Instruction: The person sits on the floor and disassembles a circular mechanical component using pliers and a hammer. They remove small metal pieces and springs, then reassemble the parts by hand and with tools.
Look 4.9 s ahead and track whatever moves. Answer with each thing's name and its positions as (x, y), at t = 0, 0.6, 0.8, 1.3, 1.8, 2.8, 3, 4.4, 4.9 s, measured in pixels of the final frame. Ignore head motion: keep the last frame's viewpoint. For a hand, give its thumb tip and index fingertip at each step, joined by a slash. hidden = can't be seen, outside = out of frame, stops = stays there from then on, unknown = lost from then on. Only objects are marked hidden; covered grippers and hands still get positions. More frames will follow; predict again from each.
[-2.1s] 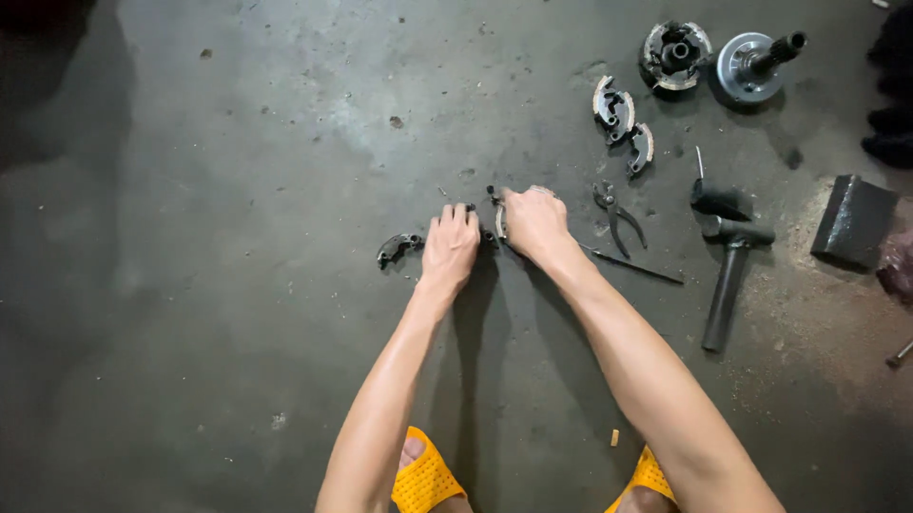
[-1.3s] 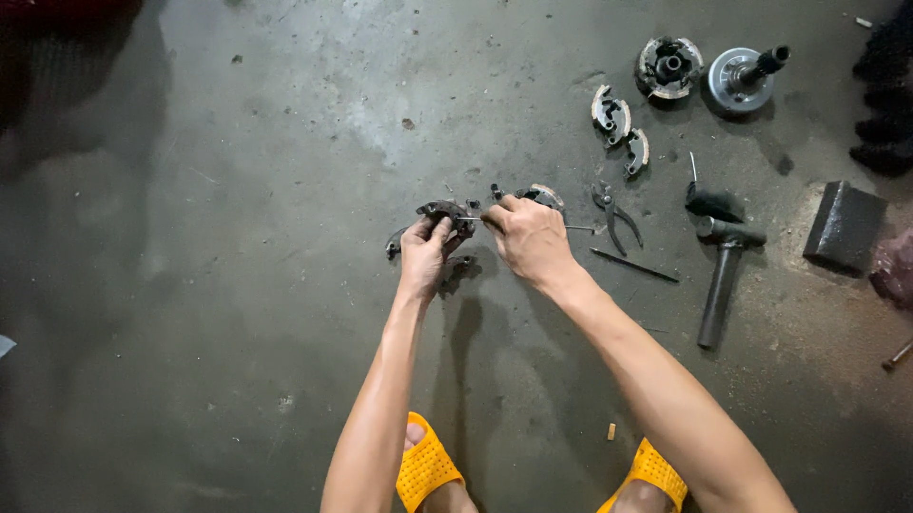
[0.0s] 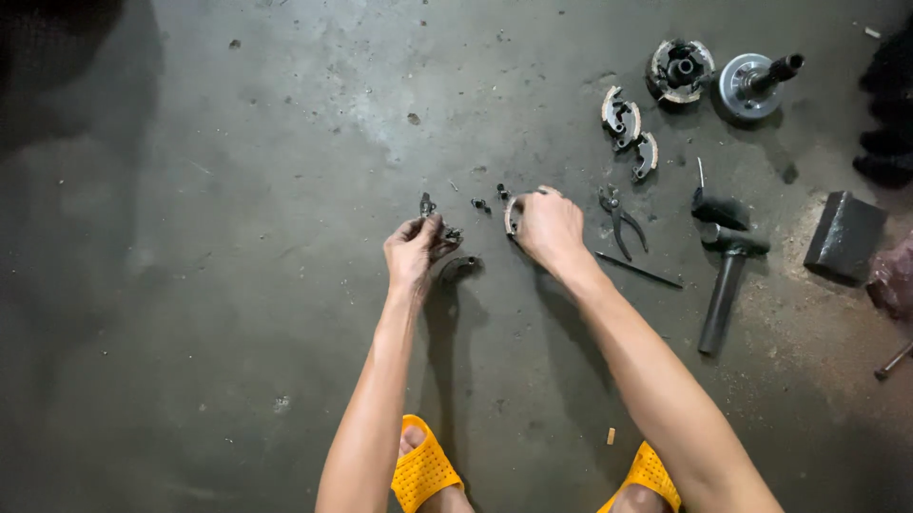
thin metal rod: (486, 209) (483, 216) (478, 219) (464, 226) (465, 228) (454, 226) (456, 227) (423, 257) (396, 275)
dark curved clutch shoe: (437, 222) (453, 219) (442, 217) (434, 212) (443, 220) (437, 218) (437, 222) (410, 281) (457, 252)
left hand: (438, 214)/(432, 220) (458, 220)/(451, 220) (442, 218)/(441, 221) (435, 208)/(427, 211) (422, 206)/(434, 211) (410, 208)/(440, 216) (408, 206)/(430, 218) (423, 285)/(417, 268) (255, 479)/(251, 469)
right hand: (525, 217)/(515, 214) (486, 221)/(482, 228) (487, 222)/(489, 216) (477, 241)/(467, 237) (483, 236)/(473, 204) (463, 240)/(452, 209) (467, 238)/(453, 207) (444, 262)/(440, 257) (284, 461)/(281, 460)

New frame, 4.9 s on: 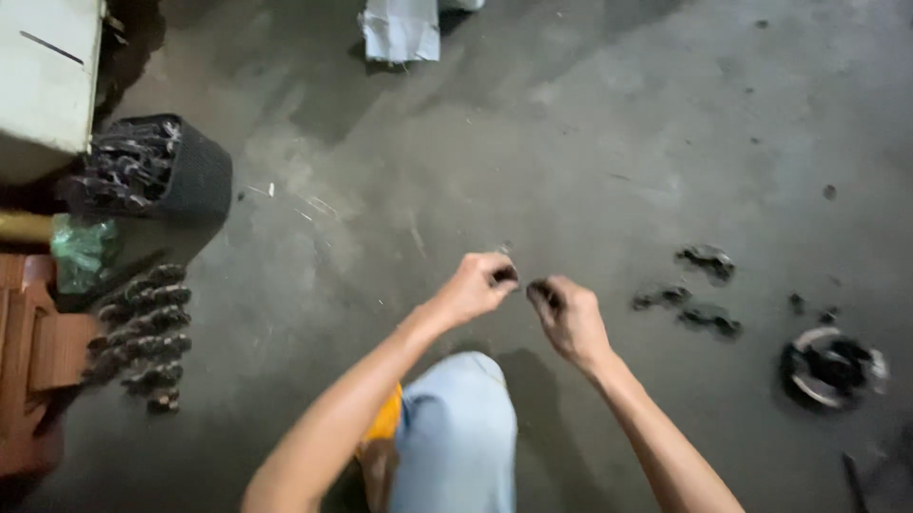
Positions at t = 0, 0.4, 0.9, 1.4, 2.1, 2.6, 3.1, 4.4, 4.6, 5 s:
thin metal rod: (722, 296) (693, 286) (659, 274) (713, 353) (804, 488) outside stops
dark curved clutch shoe: (660, 298) (660, 298) (660, 298) (660, 298) (660, 298) (660, 298) (789, 360) hidden hidden hidden
dark curved clutch shoe: (706, 261) (706, 261) (706, 261) (706, 261) (706, 261) (706, 261) (706, 261) hidden hidden outside
dark curved clutch shoe: (709, 319) (709, 319) (709, 319) (709, 319) (709, 319) (709, 319) (789, 437) hidden hidden hidden
left hand: (512, 284)/(515, 276) (345, 204)/(342, 206) (300, 208)/(300, 206) (476, 251)/(485, 244) (888, 378)/(894, 381) outside (749, 382)/(744, 355) (722, 354)/(744, 345) (822, 396)/(848, 390) outside
right hand: (535, 297)/(535, 294) (629, 321)/(636, 316) (672, 301)/(678, 288) outside (817, 509)/(809, 497) outside (836, 438)/(850, 426) (830, 360)/(831, 364) outside outside

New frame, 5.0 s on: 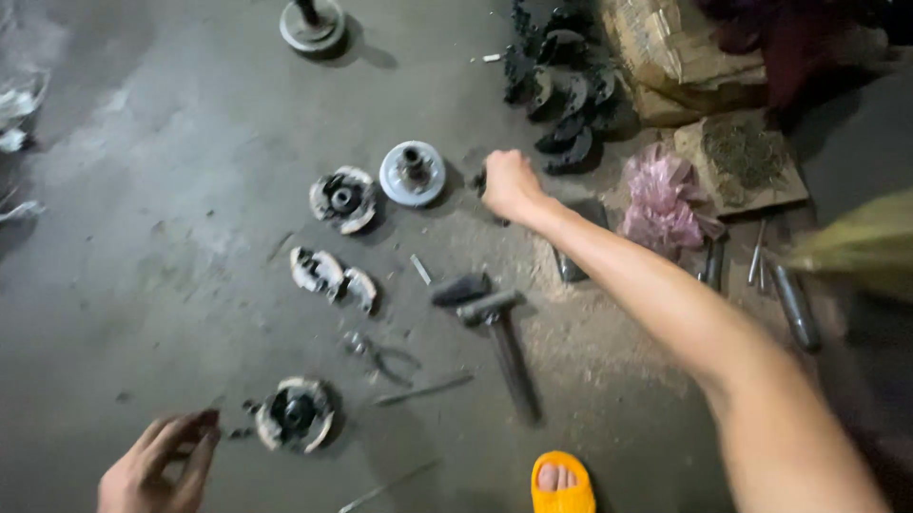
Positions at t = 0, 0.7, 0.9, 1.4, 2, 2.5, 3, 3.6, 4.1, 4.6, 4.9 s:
round clutch assembly: (297, 413) (297, 413) (297, 413) (297, 413) (276, 443) (267, 475) (264, 479) (273, 474) stops
thin metal rod: (388, 486) (388, 486) (388, 486) (347, 504) stops
left hand: (216, 442)/(212, 430) (199, 478)/(193, 462) (207, 437)/(203, 415) (237, 479)/(232, 460) (313, 456)/(238, 440) (316, 485)/(236, 476) (309, 496)/(234, 479) (312, 491)/(238, 476) (315, 488)/(241, 473) stops
right hand: (503, 188)/(497, 186) (527, 91)/(525, 98) (446, 177)/(457, 172) (391, 477)/(389, 451) (297, 421)/(303, 397) (273, 399)/(290, 377) (244, 391)/(252, 380) (287, 439)/(293, 429) (295, 438)/(295, 429) (293, 435)/(254, 409) (278, 431)/(278, 427)

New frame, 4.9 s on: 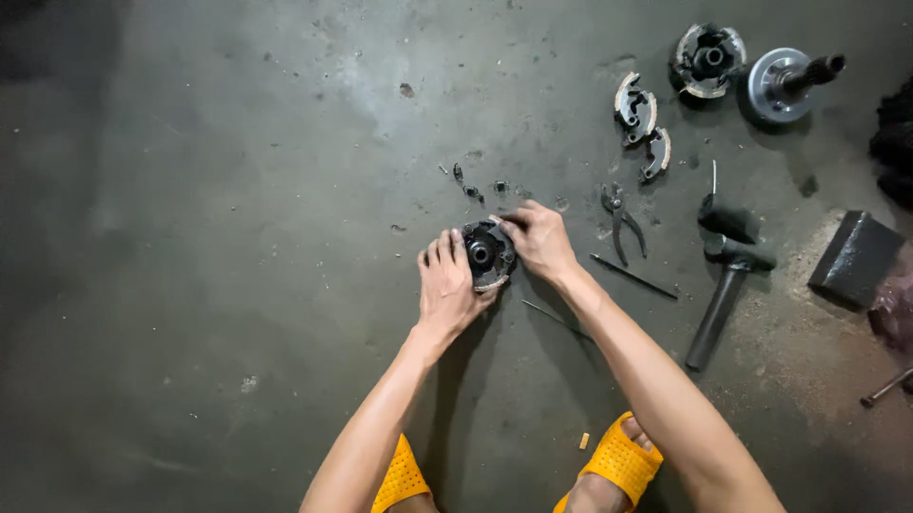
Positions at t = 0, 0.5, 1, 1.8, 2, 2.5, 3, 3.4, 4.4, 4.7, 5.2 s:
round clutch assembly: (484, 255) (482, 265) (516, 273) (500, 263) (496, 258) (477, 246) stops
left hand: (496, 290)/(455, 232) (490, 296)/(457, 235) (533, 313)/(493, 201) (501, 297)/(499, 224) (485, 284)/(495, 210) (486, 276)/(448, 221) (488, 281)/(450, 219) stops
right hand: (503, 225)/(501, 222) (503, 224)/(513, 237) (509, 299)/(512, 211) (523, 254)/(535, 215) (526, 249)/(529, 230) (519, 226)/(535, 215) (516, 193)/(516, 180) (489, 194)/(497, 193) (500, 225)/(504, 223) (511, 221)/(500, 201) (504, 232)/(505, 219)

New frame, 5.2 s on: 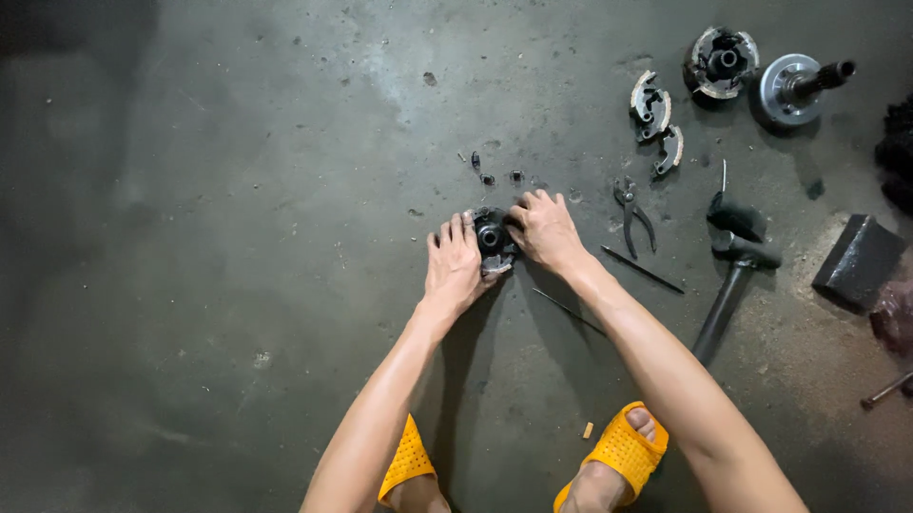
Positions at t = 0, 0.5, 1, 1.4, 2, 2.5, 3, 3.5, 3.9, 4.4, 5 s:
round clutch assembly: (492, 239) (490, 240) (532, 255) (524, 250) (511, 264) (512, 263) (513, 266) (512, 254) (512, 255) (465, 248) (481, 227)
small black spring: (516, 177) (516, 177) (516, 177) (516, 177) (516, 177) (516, 177) (516, 177) (516, 177) (516, 177) (516, 181) (504, 216)
left hand: (493, 279)/(465, 215) (491, 283)/(464, 217) (539, 303)/(509, 207) (536, 303)/(515, 196) (529, 309)/(519, 212) (527, 314)/(506, 204) (531, 311)/(522, 211) (526, 307)/(503, 202) (534, 302)/(506, 203) (462, 284)/(469, 218) (501, 218)/(498, 206)
right hand: (513, 234)/(515, 221) (532, 233)/(525, 196) (571, 214)/(569, 248) (519, 298)/(529, 204) (558, 217)/(513, 215) (520, 313)/(512, 212) (528, 275)/(529, 202) (515, 312)/(512, 213) (516, 296)/(509, 212) (516, 190)/(521, 173) (506, 216)/(507, 227)

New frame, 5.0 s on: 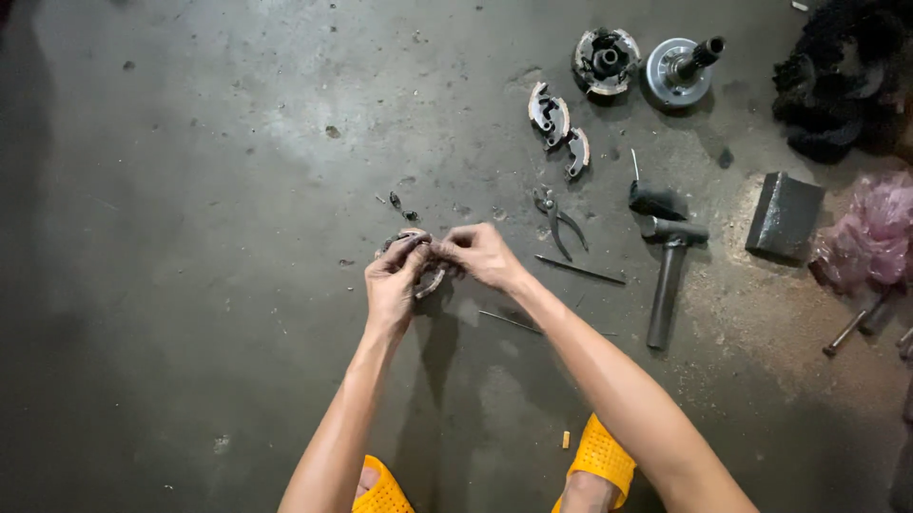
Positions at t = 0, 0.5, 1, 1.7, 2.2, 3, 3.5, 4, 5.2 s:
metal pliers: (556, 219) (547, 177) (445, 271) (436, 291) (434, 286) (454, 237) (467, 271) (455, 277) (450, 277)
small black spring: (431, 245) (400, 256) (396, 265) (409, 279) (409, 274) hidden hidden hidden hidden
left hand: (426, 248)/(421, 237) (395, 259)/(389, 248) (407, 271)/(396, 254) (424, 298)/(421, 277) (422, 291)/(416, 269) (385, 267)/(380, 261) (426, 273)/(425, 271) (433, 274)/(427, 272) (387, 229)/(389, 219)
right hand: (436, 244)/(442, 253) (543, 172)/(546, 164) (452, 269)/(449, 288) (441, 302)/(456, 320) (436, 300)/(455, 318) (453, 252)/(459, 263) (472, 281)/(466, 298) (463, 288)/(463, 312) (457, 291)/(460, 312)

